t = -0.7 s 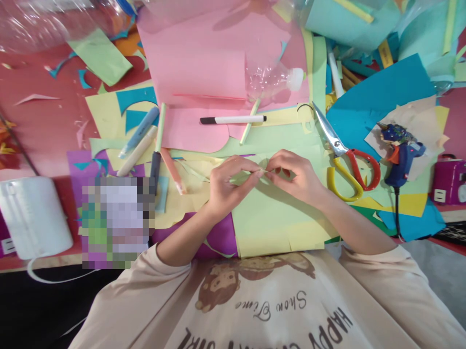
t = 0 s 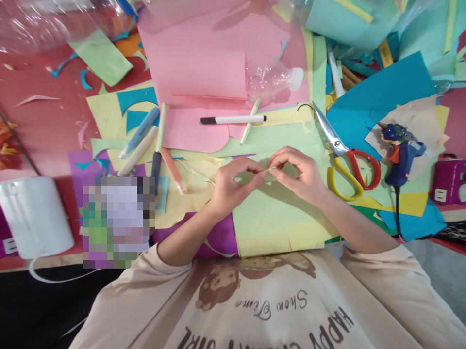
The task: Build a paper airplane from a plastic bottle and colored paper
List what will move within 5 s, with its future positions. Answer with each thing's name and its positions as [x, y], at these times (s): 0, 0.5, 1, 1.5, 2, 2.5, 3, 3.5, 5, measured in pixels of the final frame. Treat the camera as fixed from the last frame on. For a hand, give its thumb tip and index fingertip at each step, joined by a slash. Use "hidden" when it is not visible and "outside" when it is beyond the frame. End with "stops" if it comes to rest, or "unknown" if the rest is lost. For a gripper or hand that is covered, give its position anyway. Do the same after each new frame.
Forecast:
left hand: [266, 171]/[262, 177] [263, 170]/[262, 175] [263, 170]/[260, 172] [260, 170]/[258, 175] [266, 169]/[259, 175] [258, 167]/[257, 173] [262, 170]/[260, 175] [260, 169]/[257, 173] [262, 170]/[260, 161]
right hand: [270, 171]/[274, 175] [268, 171]/[272, 173] [269, 175]/[274, 179] [270, 174]/[273, 178] [272, 167]/[276, 173] [264, 181]/[277, 183] [268, 172]/[272, 175] [272, 168]/[274, 173] [285, 150]/[293, 173]

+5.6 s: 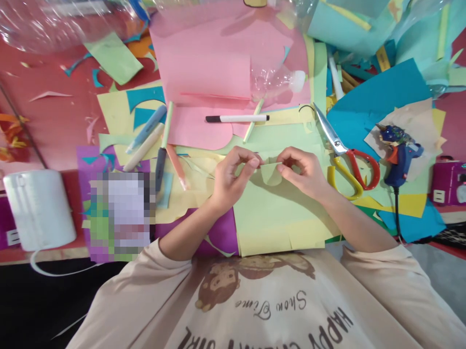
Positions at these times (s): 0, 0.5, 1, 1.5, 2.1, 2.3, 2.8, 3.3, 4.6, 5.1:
small light green paper cutout: [270, 173] [275, 171] [274, 169] [273, 167] [218, 138] stops
large light green paper sheet: [279, 198] [279, 198] [279, 198] [279, 198] [279, 198] [279, 198] [279, 200] [275, 200] [268, 194] [271, 202]
left hand: [257, 160]/[256, 164] [244, 152]/[237, 176] [252, 165]/[249, 174] [260, 168]/[250, 146] [207, 131]/[210, 114] [223, 154]/[230, 153] [234, 167]/[238, 156] [235, 157]/[230, 154] [238, 156]/[244, 147] [265, 161]/[271, 159]
right hand: [276, 167]/[280, 171] [281, 161]/[285, 167] [281, 160]/[284, 166] [279, 159]/[282, 164] [292, 153]/[290, 151] [302, 146]/[297, 149] [296, 159]/[302, 158] [268, 198]/[257, 200] [302, 183]/[301, 180] [288, 189]/[275, 166]

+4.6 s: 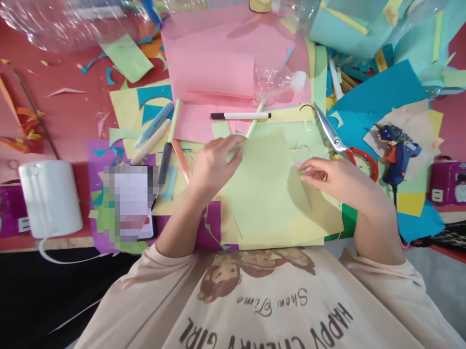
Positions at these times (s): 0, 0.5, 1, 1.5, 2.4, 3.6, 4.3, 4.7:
large light green paper sheet: [268, 187] [271, 195] [271, 200] stops
left hand: [240, 151]/[246, 143] [265, 156]/[271, 155] [269, 193]/[272, 165] [275, 196]/[275, 164] [272, 196]/[274, 171] [270, 198]/[275, 174] stops
right hand: [302, 179]/[301, 175] [288, 184]/[275, 161] [282, 191]/[275, 164] [276, 192]/[280, 162] [279, 196]/[277, 171] [278, 203]/[281, 175] [278, 202]/[282, 179] [278, 202]/[282, 180]

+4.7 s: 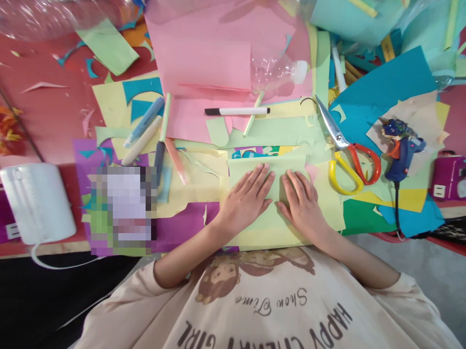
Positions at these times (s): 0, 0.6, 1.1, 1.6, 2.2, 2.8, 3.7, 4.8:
large light green paper sheet: [271, 201] [271, 200] [270, 201] [271, 201] [271, 200] [271, 198] [270, 197] [263, 75]
left hand: [270, 197]/[274, 174] [269, 197]/[273, 174] [269, 197]/[273, 173] [267, 195]/[272, 174] [266, 191]/[270, 172] [248, 192]/[252, 170] [248, 190]/[251, 171] [229, 135]/[232, 129]
right hand: [278, 200]/[281, 178] [278, 202]/[281, 178] [280, 185]/[277, 168] [281, 179]/[270, 159] [285, 176]/[274, 156] [293, 175]/[295, 154] [295, 171]/[293, 159] [339, 164]/[351, 139]

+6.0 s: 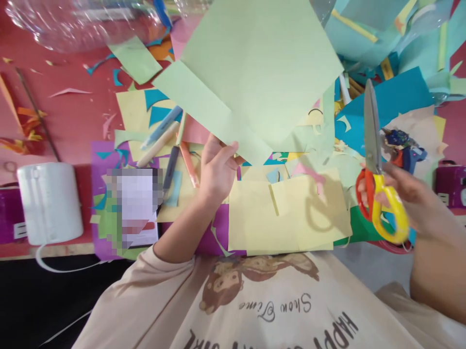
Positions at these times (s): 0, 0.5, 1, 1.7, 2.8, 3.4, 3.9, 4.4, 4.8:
large light green paper sheet: [255, 73] [257, 74] [272, 79] [276, 81] [273, 86] [266, 103] [274, 113] [274, 118] [273, 118]
scissors with red and yellow handles: [376, 174] hidden hidden [306, 186] [310, 188] [314, 190] [312, 190] stops
left hand: [238, 142]/[237, 130] [239, 142]/[236, 128] [244, 145]/[243, 131] [248, 147]/[244, 131] [250, 152]/[245, 134] [251, 151]/[248, 140] [254, 151]/[251, 152] [257, 156]/[255, 154] [258, 155]/[255, 153]

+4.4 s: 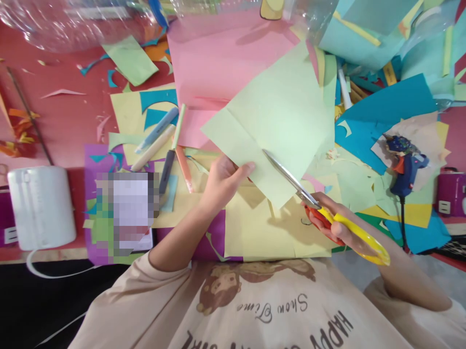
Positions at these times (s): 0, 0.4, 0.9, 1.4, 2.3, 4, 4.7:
large light green paper sheet: [272, 124] [272, 124] [280, 133] [281, 135] [284, 141] [292, 155] [292, 157]
left hand: [255, 163]/[253, 160] [256, 162]/[253, 159] [263, 166]/[255, 156] [263, 170]/[255, 157] [249, 158]/[249, 151] [267, 169]/[259, 147] [259, 164]/[254, 182]

